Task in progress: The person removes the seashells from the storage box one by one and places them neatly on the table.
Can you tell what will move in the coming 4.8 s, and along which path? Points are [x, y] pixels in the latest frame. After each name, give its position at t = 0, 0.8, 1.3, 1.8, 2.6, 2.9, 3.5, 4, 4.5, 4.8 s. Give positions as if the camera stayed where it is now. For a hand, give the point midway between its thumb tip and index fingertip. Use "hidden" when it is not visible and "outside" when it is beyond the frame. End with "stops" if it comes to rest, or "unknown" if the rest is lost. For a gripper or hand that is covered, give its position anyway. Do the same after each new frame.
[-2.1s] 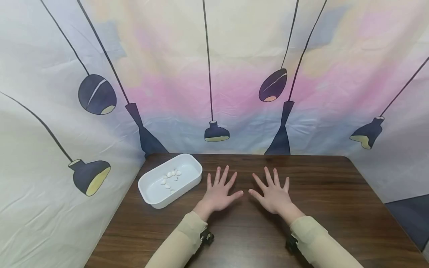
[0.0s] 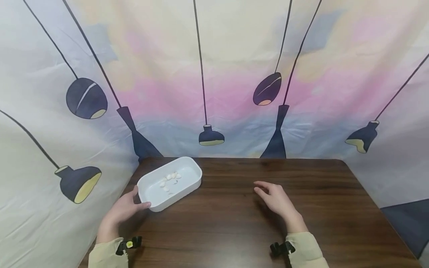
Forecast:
white plastic storage box: [170, 184] [203, 184] [214, 186] stops
small white seashell: [177, 176] [212, 179] [223, 182] [224, 183] [224, 183] [224, 183] [223, 183] [222, 183] [222, 179] [223, 177]
small white seashell: [166, 189] [197, 187] [207, 189] stops
small white seashell: [162, 184] [195, 182] [206, 183] stops
left hand: [138, 195] [171, 188] [180, 187] stops
right hand: [250, 186] [251, 186] [252, 185] [251, 184] [220, 182] [222, 182] [219, 185] [218, 185] [218, 180] [217, 178]

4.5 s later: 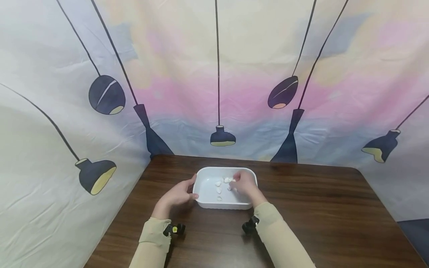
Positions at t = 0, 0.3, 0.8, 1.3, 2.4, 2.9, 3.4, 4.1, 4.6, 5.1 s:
white plastic storage box: [225, 188] [225, 188] [225, 188] [225, 188] [232, 183] stops
small white seashell: [233, 180] [233, 178] [235, 177] [254, 177] [247, 207] [235, 217] stops
right hand: [228, 181] [227, 179] [229, 178] [249, 176] [241, 210] [229, 220] stops

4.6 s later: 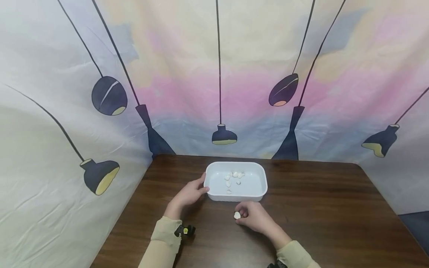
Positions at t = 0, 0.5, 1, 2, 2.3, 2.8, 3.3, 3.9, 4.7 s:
right hand: [230, 219] [230, 219] [231, 219] [234, 215] [237, 199] [229, 185] [224, 184] stops

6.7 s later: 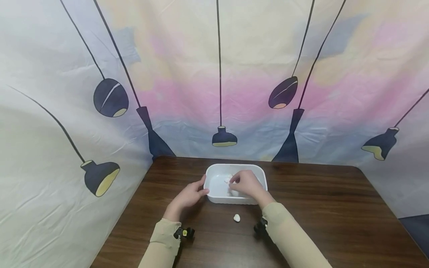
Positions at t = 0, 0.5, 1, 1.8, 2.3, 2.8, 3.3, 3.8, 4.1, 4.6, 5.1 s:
small white seashell: [231, 183] [245, 198] [244, 219] stops
right hand: [225, 185] [237, 199] [241, 223] [240, 222] [239, 222] [239, 222] [239, 222] [238, 221] [239, 220] [241, 210] [227, 186]

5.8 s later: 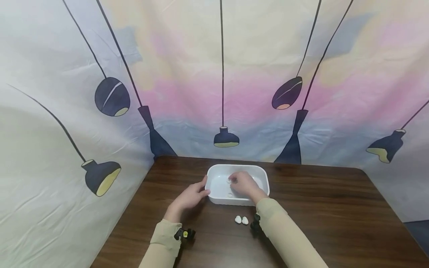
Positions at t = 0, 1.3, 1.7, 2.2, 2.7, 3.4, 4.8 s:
small white seashell: [229, 181] [228, 181] [229, 182] [229, 183] [229, 184] [229, 185] [253, 210]
right hand: [225, 184] [222, 183] [222, 184] [223, 186] [223, 188] [222, 188] [248, 213]

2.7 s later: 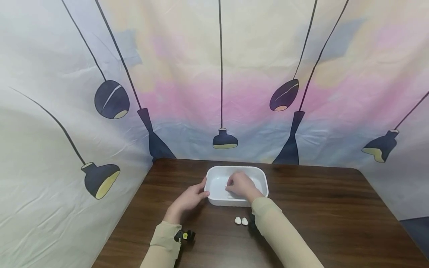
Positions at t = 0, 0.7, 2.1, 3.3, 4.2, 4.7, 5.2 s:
small white seashell: [229, 185] [228, 186] [253, 210] [253, 220] stops
right hand: [222, 189] [221, 189] [247, 213] [246, 224] stops

